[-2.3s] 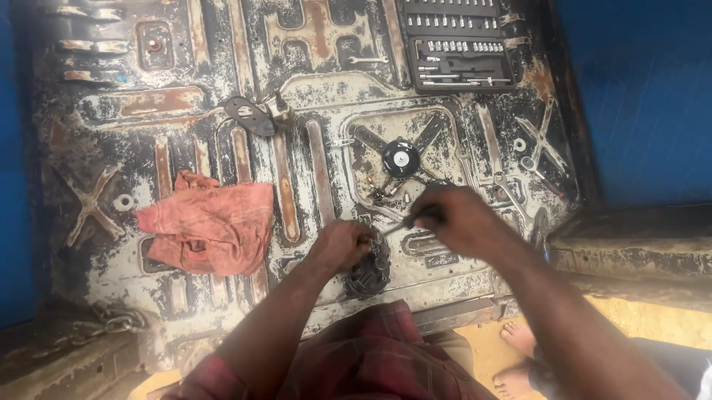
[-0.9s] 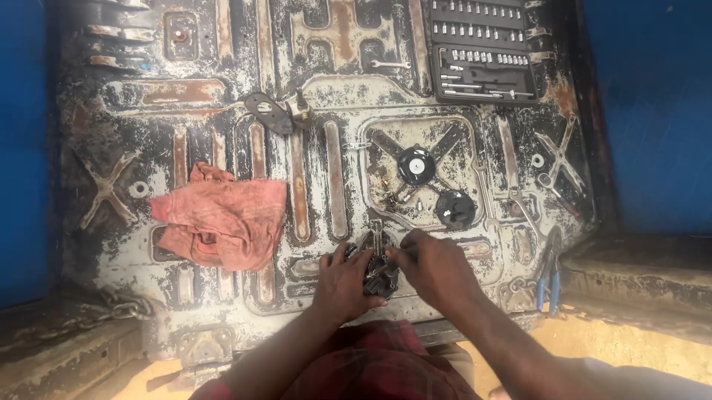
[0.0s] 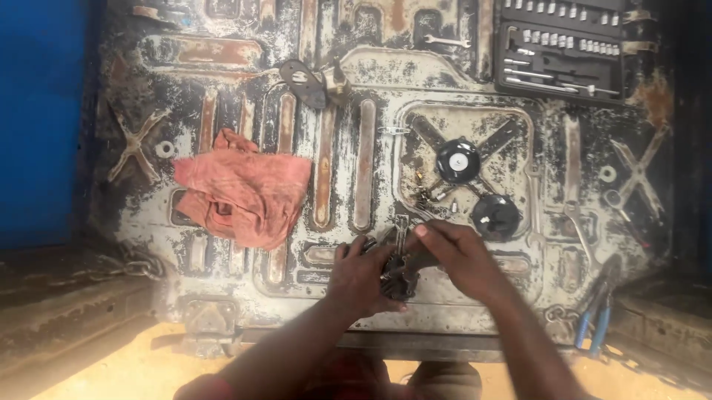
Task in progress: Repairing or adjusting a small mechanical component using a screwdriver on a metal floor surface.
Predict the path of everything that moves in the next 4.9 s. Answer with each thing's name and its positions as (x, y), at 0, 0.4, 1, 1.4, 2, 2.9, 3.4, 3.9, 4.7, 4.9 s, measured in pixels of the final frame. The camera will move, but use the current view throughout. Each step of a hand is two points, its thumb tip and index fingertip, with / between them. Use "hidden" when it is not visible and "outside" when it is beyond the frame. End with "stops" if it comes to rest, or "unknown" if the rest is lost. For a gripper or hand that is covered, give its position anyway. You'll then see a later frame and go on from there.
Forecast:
black-handled screwdriver: (412, 249) (424, 266) (415, 268) (423, 271) (410, 276) (421, 270) (414, 274) (417, 278) (416, 273) (417, 269)
dark carburetor-like mechanical component: (397, 269) (402, 266) (402, 268) (404, 268) (396, 275) (403, 273) (400, 278) (402, 277) (402, 275) (400, 284)
left hand: (403, 316)/(393, 247) (405, 311)/(398, 242) (408, 318)/(396, 247) (407, 315)/(396, 243) (405, 293)/(409, 258) (405, 281)/(404, 271) (409, 287)/(413, 264) (405, 283)/(411, 271) (417, 286)/(417, 264) (415, 283)/(405, 277)
right hand: (417, 230)/(415, 251) (418, 275)/(422, 270) (440, 274)/(416, 267) (435, 282)/(424, 273) (425, 281)/(420, 285) (425, 282)/(408, 252) (427, 279)/(431, 280) (413, 291)/(410, 265) (433, 281)/(432, 273) (407, 277)/(419, 250)

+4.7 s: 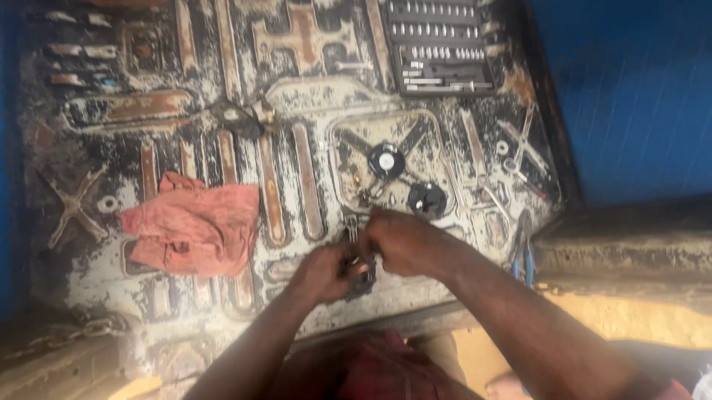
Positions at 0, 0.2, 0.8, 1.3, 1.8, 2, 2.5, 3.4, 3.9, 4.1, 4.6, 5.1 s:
black-handled screwdriver: (365, 254) (366, 251) (366, 246) (369, 249) (448, 267) (422, 278) (389, 273) (390, 271) (392, 277) (379, 262) (395, 269) (395, 274)
left hand: (370, 268)/(366, 251) (368, 268)/(359, 267) (364, 267)/(359, 259) (348, 277)/(352, 261) (336, 224)/(329, 204) (357, 306)/(361, 248) (368, 294)/(359, 257) (372, 299)/(357, 249) (370, 306)/(360, 245) (382, 291)/(386, 265) (385, 288)/(387, 284) (388, 293)/(388, 288)
right hand: (380, 257)/(379, 251) (358, 260)/(364, 235) (354, 261)/(356, 228) (387, 253)/(374, 255) (452, 271)/(452, 264) (422, 279)/(424, 276) (385, 265)/(398, 259) (391, 274)/(406, 278) (392, 277)/(398, 277) (408, 277)/(387, 280) (393, 276)/(395, 265) (400, 279)/(399, 270)

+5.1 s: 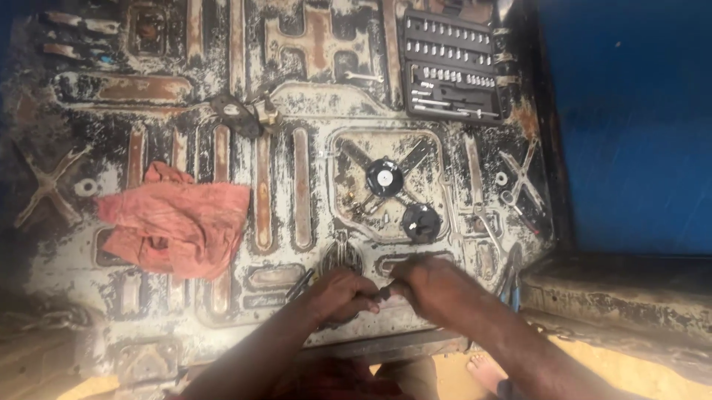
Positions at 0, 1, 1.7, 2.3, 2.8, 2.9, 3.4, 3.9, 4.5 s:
left hand: (378, 308)/(378, 302) (380, 305)/(382, 302) (378, 307)/(382, 303) (376, 313)/(381, 300) (372, 306)/(375, 304) (378, 306)/(372, 308) (383, 319)/(372, 304) (378, 309)/(380, 299) (357, 315)/(376, 299)
right hand: (394, 297)/(393, 287) (379, 294)/(378, 268) (391, 309)/(382, 301) (404, 303)/(396, 302) (388, 308)/(380, 283) (387, 302)/(389, 284) (409, 297)/(393, 288) (408, 313)/(393, 286) (403, 292)/(402, 294)

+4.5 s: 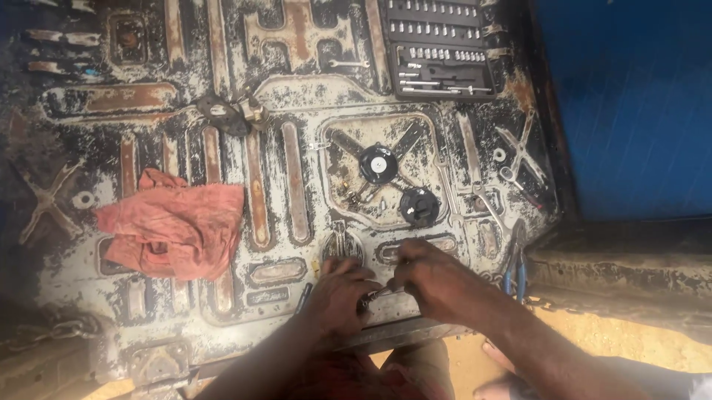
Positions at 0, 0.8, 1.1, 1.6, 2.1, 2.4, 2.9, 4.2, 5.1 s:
black-handled screwdriver: (389, 290) (367, 232) (366, 232) (412, 211) (400, 261) (343, 259) (307, 232) (352, 247) (347, 242)
dark carburetor-like mechanical component: (342, 262) (341, 256) (336, 256) (341, 269) (332, 257) (326, 263) (319, 262) (320, 252) (323, 251)
left hand: (361, 310)/(378, 293) (355, 258)/(345, 247) (354, 258)/(347, 244) (362, 230)/(352, 238) (338, 279)/(318, 217) (335, 294)/(302, 239) (340, 281)/(309, 239) (344, 275)/(328, 235) (347, 275)/(329, 235)
right hand: (403, 284)/(402, 286) (368, 242)/(361, 223) (380, 242)/(372, 228) (421, 218)/(415, 214) (409, 261)/(406, 255) (346, 255)/(347, 254) (285, 234)/(295, 240) (344, 246)/(354, 257) (353, 242)/(327, 228)

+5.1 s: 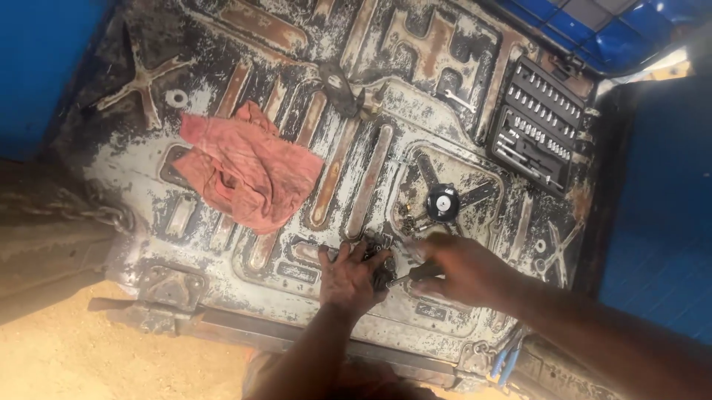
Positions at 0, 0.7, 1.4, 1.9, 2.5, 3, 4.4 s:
dark carburetor-like mechanical component: (374, 262) (375, 262) (377, 265) (387, 269) (394, 273) stops
right hand: (423, 275)/(405, 250) (418, 282)/(417, 268) (415, 279)/(415, 262) (424, 295)/(421, 284) (437, 285)/(439, 288) (415, 281)/(419, 262) (422, 282)/(432, 274)

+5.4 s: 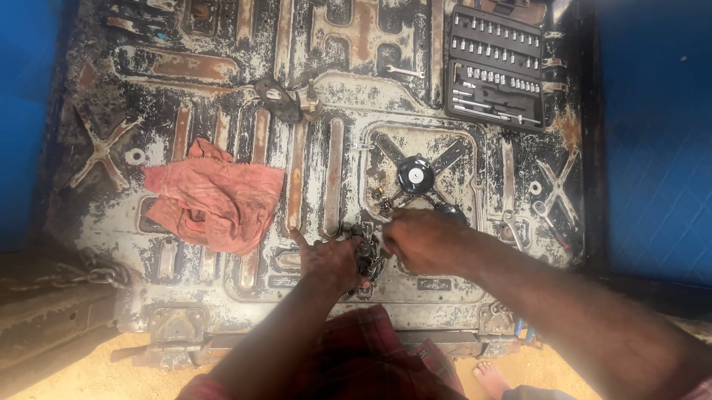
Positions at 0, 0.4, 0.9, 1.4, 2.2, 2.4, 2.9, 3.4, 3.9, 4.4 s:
black-handled screwdriver: (386, 251) (383, 256) (379, 248) (405, 239) (454, 284) stops
left hand: (368, 287)/(356, 239) (368, 285)/(355, 237) (365, 287)/(345, 254) (366, 284)/(355, 243) (361, 290)/(351, 237) (358, 286)/(355, 236) (354, 288)/(356, 242) stops
right hand: (387, 253)/(393, 244) (396, 262)/(405, 265) (380, 259)/(386, 252) (419, 245)/(410, 247) (370, 276)/(372, 269) (366, 272)/(373, 269) (373, 274)/(368, 270) (371, 276)/(365, 275) (369, 277)/(362, 272) (365, 281)/(359, 269)

